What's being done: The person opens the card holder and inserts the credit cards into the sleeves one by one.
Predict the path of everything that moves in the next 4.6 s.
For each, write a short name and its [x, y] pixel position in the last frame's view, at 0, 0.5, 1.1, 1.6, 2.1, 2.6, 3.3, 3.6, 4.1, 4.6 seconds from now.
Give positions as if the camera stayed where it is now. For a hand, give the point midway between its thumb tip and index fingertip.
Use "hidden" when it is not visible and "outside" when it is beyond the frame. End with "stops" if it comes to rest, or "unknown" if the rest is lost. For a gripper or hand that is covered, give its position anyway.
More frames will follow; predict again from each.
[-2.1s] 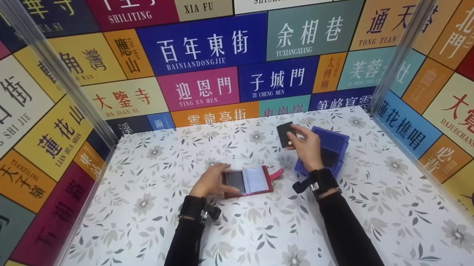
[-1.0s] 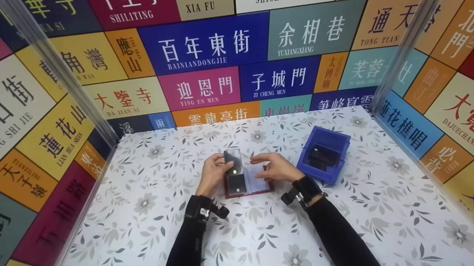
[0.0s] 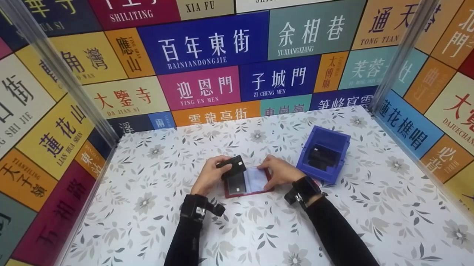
black credit card: [233, 166] [235, 173] [238, 178] [243, 180] [250, 180] [257, 179] [257, 179] [258, 179] [252, 181] [259, 178]
left hand: [236, 158] [238, 163] [241, 169] [245, 171] [253, 170] [259, 175] [253, 177] [246, 179] stops

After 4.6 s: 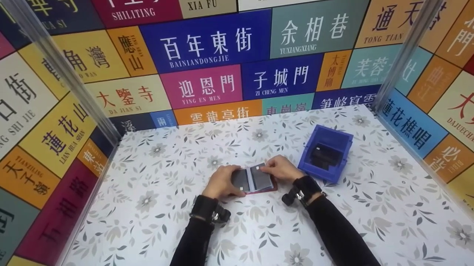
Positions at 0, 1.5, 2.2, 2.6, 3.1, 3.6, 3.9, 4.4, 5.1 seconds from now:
black credit card: hidden hidden hidden hidden hidden hidden [319, 139] [332, 131] [313, 127]
right hand: [269, 169] [311, 121] [321, 150] [327, 144] [330, 137] [328, 126] [327, 127] [341, 121] [323, 118]

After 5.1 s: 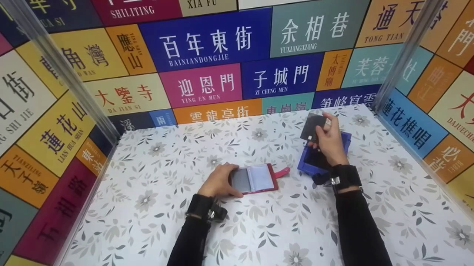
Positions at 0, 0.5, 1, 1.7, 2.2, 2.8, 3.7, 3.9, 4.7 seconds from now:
black credit card: [313, 127] [255, 163] [256, 172] [255, 178] [251, 178] [240, 180] stops
right hand: [323, 117] [263, 151] [263, 161] [260, 169] [254, 168] [251, 173] [261, 153] [291, 126] [325, 133]

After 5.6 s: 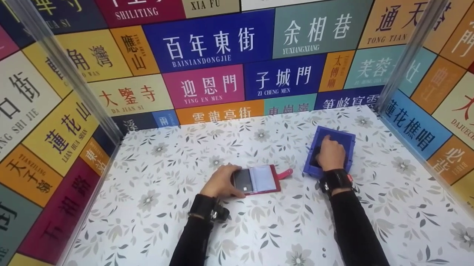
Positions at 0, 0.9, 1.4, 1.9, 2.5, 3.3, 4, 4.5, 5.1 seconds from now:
black credit card: hidden hidden hidden [342, 127] [343, 123] [327, 130] [324, 130] [267, 152] [248, 167]
left hand: [247, 178] [247, 179] [248, 178] [247, 178] [248, 178] [247, 178] [249, 176] [246, 152] [247, 156]
right hand: [329, 140] [340, 142] [344, 140] [346, 126] [348, 115] [338, 123] [333, 123] [278, 144] [254, 161]

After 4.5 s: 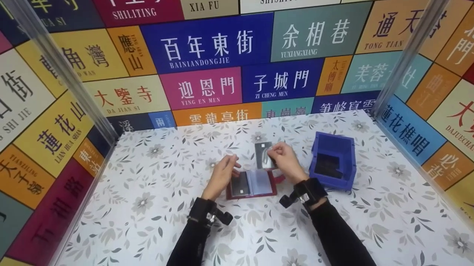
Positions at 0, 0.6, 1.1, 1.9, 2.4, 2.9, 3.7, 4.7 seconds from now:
black credit card: [264, 155] [244, 170] [240, 170] [239, 173] [239, 175] [247, 181] [260, 181] [255, 182]
left hand: [243, 155] [243, 159] [239, 157] [239, 163] [242, 169] [248, 173] [260, 179] [251, 182]
right hand: [275, 148] [251, 164] [257, 170] [271, 178] [270, 178] [270, 178] [272, 179] [266, 172]

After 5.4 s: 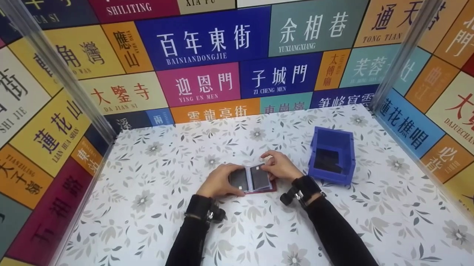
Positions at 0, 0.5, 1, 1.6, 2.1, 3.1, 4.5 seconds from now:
black credit card: [260, 177] [240, 177] hidden hidden hidden hidden hidden
right hand: [265, 159] [249, 164] [264, 144] [325, 150] [322, 157] [334, 144] [313, 117]

